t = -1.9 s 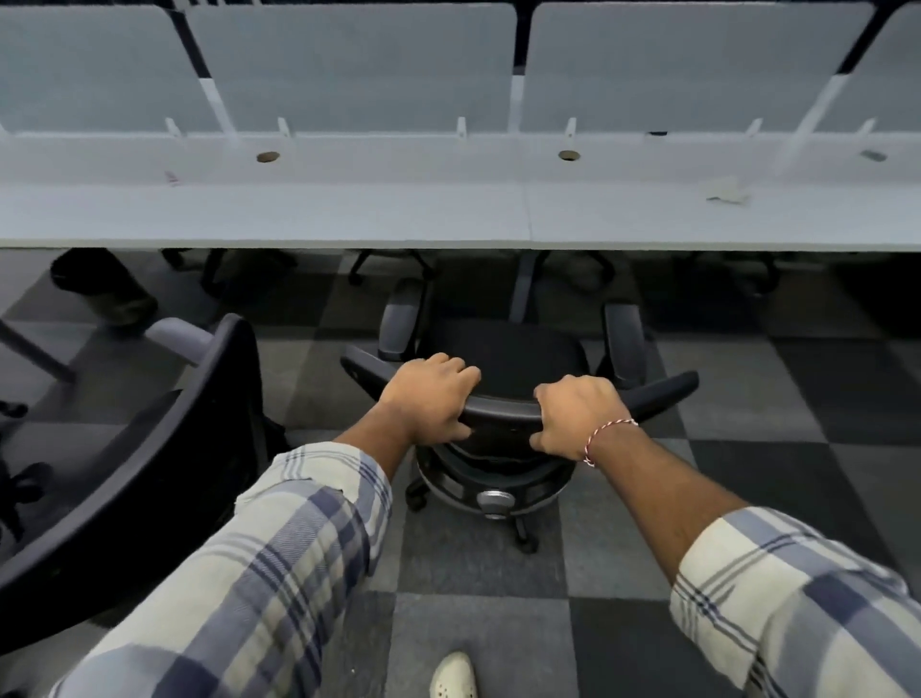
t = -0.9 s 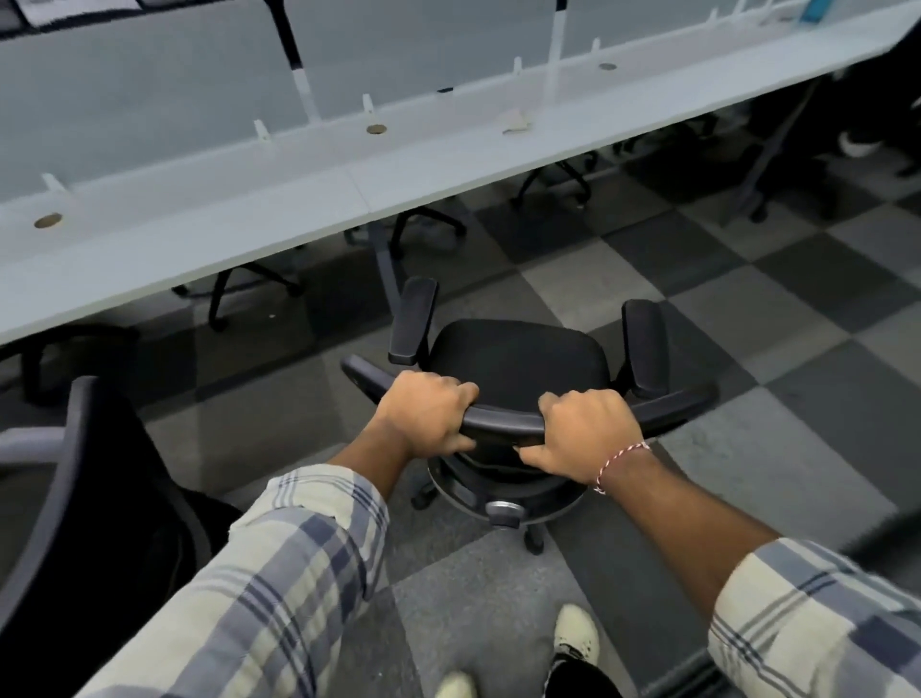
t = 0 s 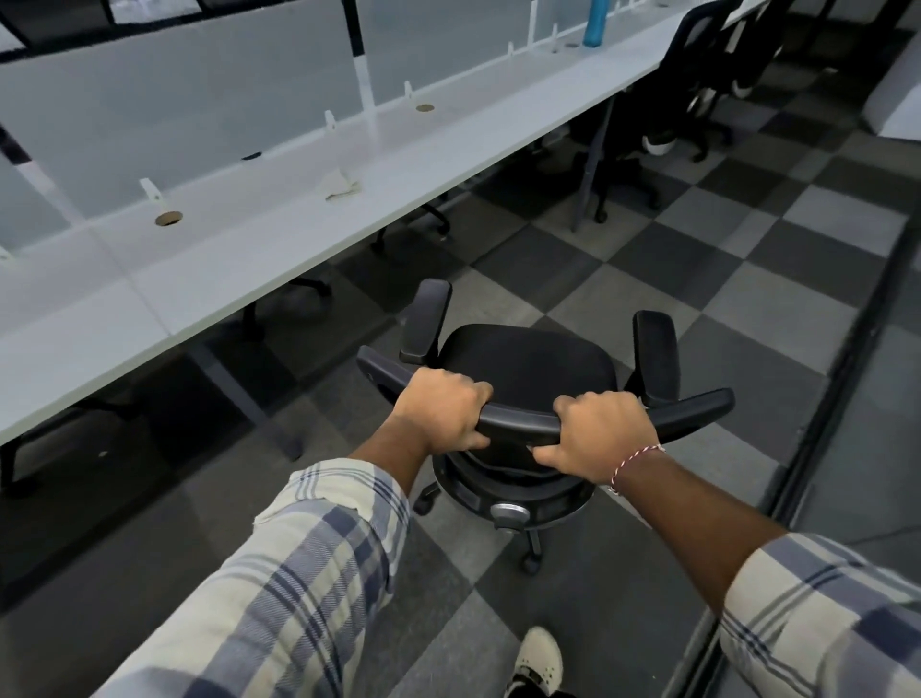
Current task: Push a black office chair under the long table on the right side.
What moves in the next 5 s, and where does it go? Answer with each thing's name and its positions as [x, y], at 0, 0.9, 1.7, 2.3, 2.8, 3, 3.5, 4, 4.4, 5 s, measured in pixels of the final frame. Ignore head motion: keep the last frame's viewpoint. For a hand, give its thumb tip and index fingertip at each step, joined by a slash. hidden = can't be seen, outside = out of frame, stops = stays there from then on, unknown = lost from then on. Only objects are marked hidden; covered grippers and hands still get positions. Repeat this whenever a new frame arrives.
black mesh-back office chair: [518, 429] [597, 227] [634, 134] [647, 101] [674, 101] [699, 105] [759, 124] [783, 128] [741, 107] [662, 85]
left hand: [488, 430]/[473, 408] [578, 225]/[569, 210] [622, 132]/[611, 126] [635, 101]/[625, 97] [663, 102]/[650, 100] [686, 108]/[673, 106] [750, 128]/[735, 126] [773, 132]/[758, 130] [730, 111]/[720, 111] [656, 84]/[644, 85]
right hand: [530, 441]/[565, 418] [607, 229]/[630, 222] [643, 133]/[657, 128] [653, 102]/[665, 97] [680, 101]/[690, 95] [705, 105]/[714, 96] [769, 124]/[766, 118] [792, 126]/[783, 119] [749, 106]/[741, 100] [667, 83]/[658, 77]

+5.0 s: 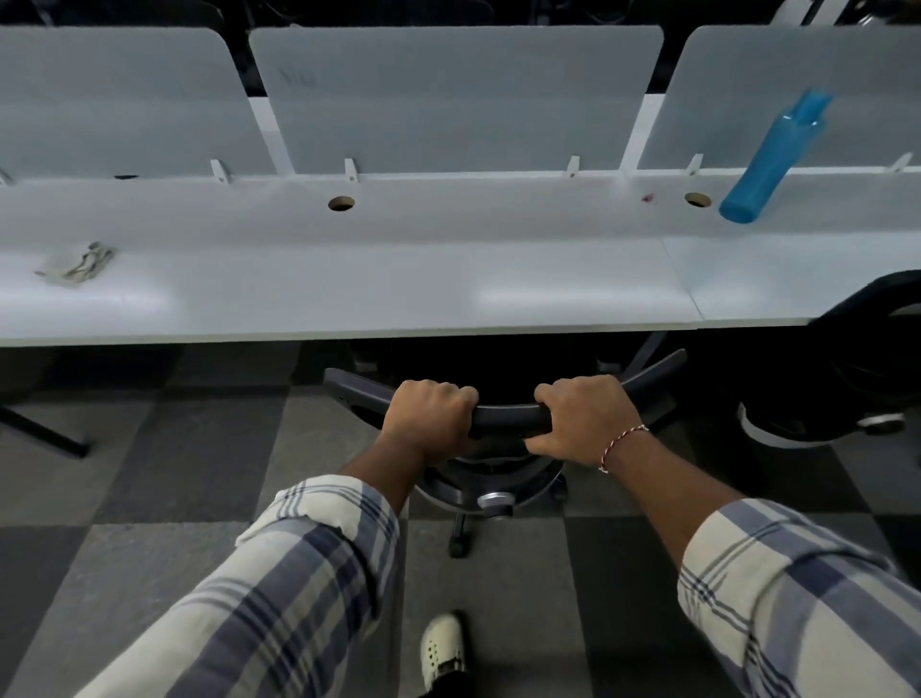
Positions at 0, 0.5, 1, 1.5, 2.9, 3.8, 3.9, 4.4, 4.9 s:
black mesh-back office chair: [499, 436] [494, 391] [484, 373] [506, 374] stops
left hand: [485, 426]/[461, 408] [472, 344]/[456, 332] [488, 372]/[465, 302] [452, 513]/[417, 451] outside outside outside outside outside
right hand: [524, 438]/[543, 406] [515, 364]/[533, 338] [516, 377]/[516, 311] [483, 524]/[451, 457] outside outside outside outside outside

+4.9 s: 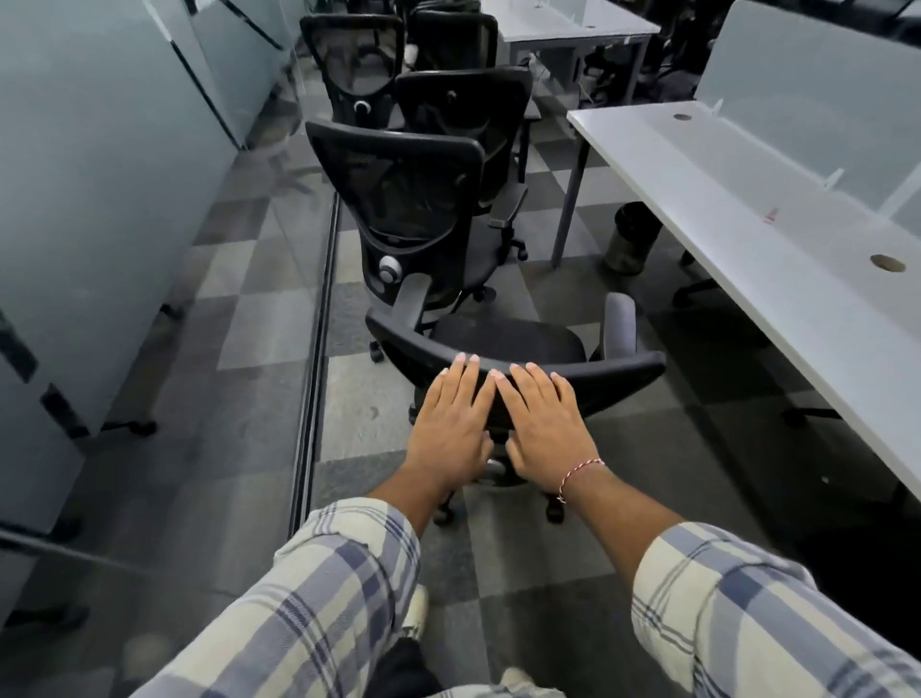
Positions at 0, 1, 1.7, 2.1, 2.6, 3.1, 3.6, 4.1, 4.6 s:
black mesh-back office chair: [501, 391] [506, 441] [543, 525] [594, 591] outside outside outside outside outside
left hand: [481, 439]/[488, 373] [456, 436]/[454, 414] [461, 506]/[478, 486] [520, 544]/[547, 532] [585, 679]/[624, 673] outside outside outside unknown
right hand: [516, 446]/[504, 379] [470, 447]/[490, 435] [481, 534]/[507, 531] [533, 580]/[566, 591] outside outside outside unknown

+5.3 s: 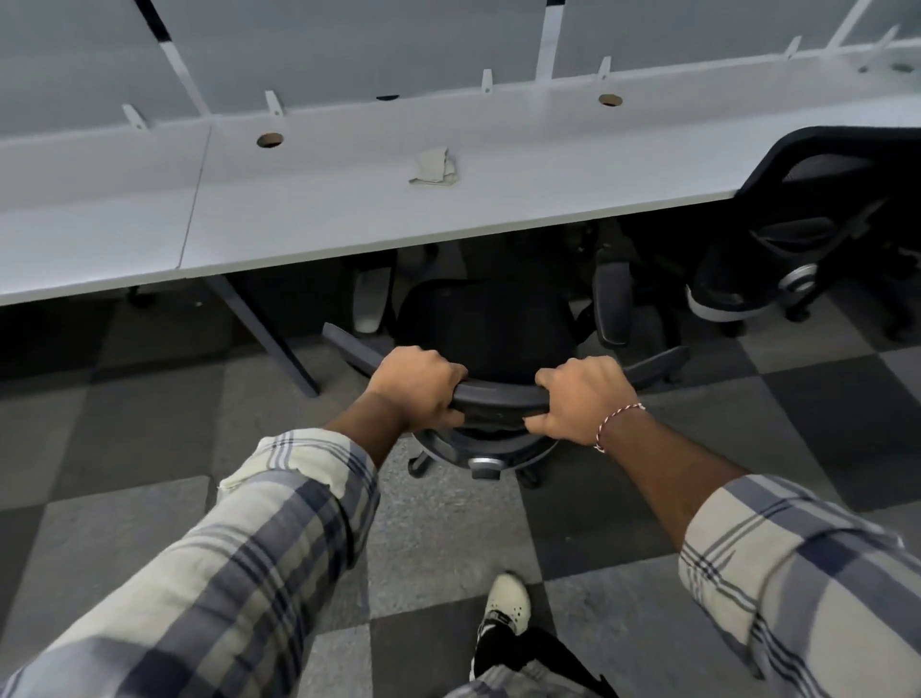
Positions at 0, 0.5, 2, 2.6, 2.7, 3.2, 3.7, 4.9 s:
black mesh-back office chair: [494, 400] [499, 511] [474, 241] [489, 286] stops
left hand: [461, 408]/[446, 390] [470, 525]/[454, 493] [438, 247]/[423, 232] [427, 352]/[406, 294] [402, 376]/[379, 320] [240, 491]/[191, 443] [45, 520]/outside outside
right hand: [523, 412]/[545, 385] [540, 546]/[569, 504] [500, 239]/[510, 219] [441, 344]/[427, 276] [416, 378]/[394, 313] [254, 484]/[201, 426] [65, 502]/outside outside

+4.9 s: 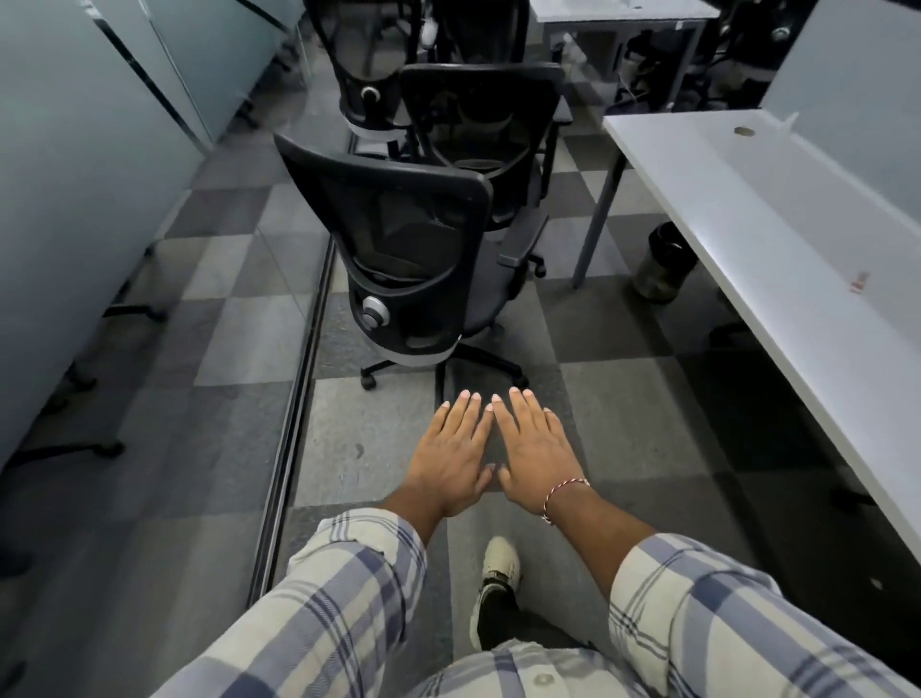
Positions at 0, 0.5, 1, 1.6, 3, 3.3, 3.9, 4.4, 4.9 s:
black mesh-back office chair: [410, 266] [410, 266] [413, 262] [417, 281] [520, 419] [549, 462] [610, 582] outside outside
left hand: [496, 462]/[487, 403] [442, 317]/[430, 268] [373, 209]/[382, 166] [362, 208]/[351, 184] [447, 332]/[468, 298] [490, 361]/[510, 333] [591, 487]/[617, 454] outside/[812, 660] outside
right hand: [494, 461]/[499, 391] [443, 317]/[438, 263] [375, 195]/[384, 162] [393, 212]/[404, 197] [470, 378]/[501, 391] [498, 425]/[529, 448] [580, 612]/[633, 660] outside outside

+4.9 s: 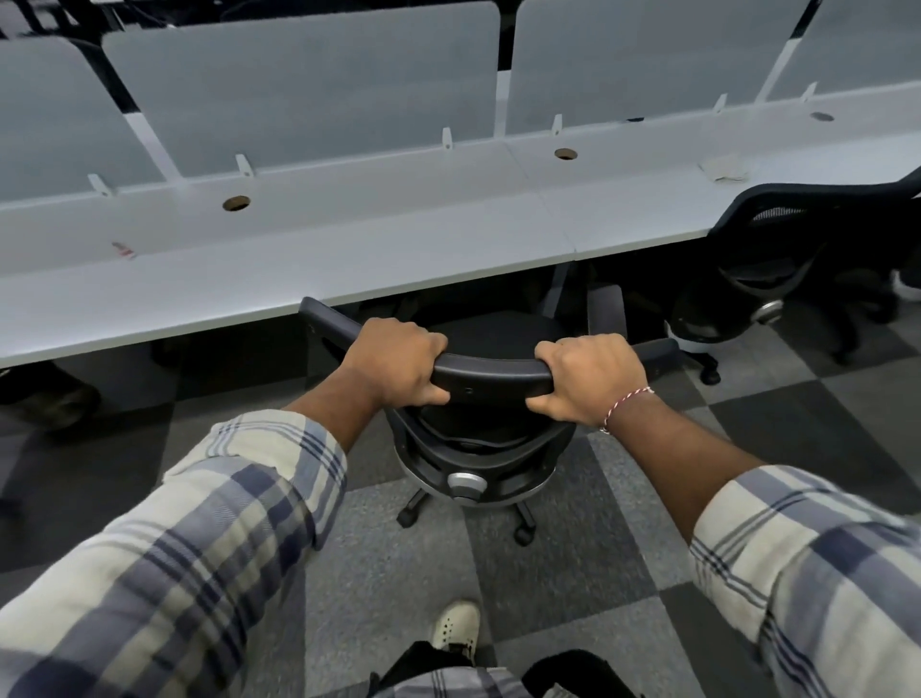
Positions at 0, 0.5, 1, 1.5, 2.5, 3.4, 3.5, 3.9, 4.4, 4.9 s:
black mesh-back office chair: [482, 407] [486, 448] [502, 519] [508, 515] [442, 363] [437, 331] stops
left hand: [449, 387]/[426, 362] [487, 476]/[454, 457] [504, 621]/[466, 602] [499, 615]/[464, 602] [402, 314]/[384, 301] [450, 411]/[417, 347] [459, 448]/[427, 386] [430, 584]/[386, 523] outside outside
right hand: [522, 395]/[546, 364] [570, 466]/[590, 426] [617, 605]/[642, 554] [641, 582]/[661, 540] [484, 302]/[493, 275] [481, 404]/[470, 330] [486, 448]/[461, 377] [449, 576]/[403, 510] outside outside

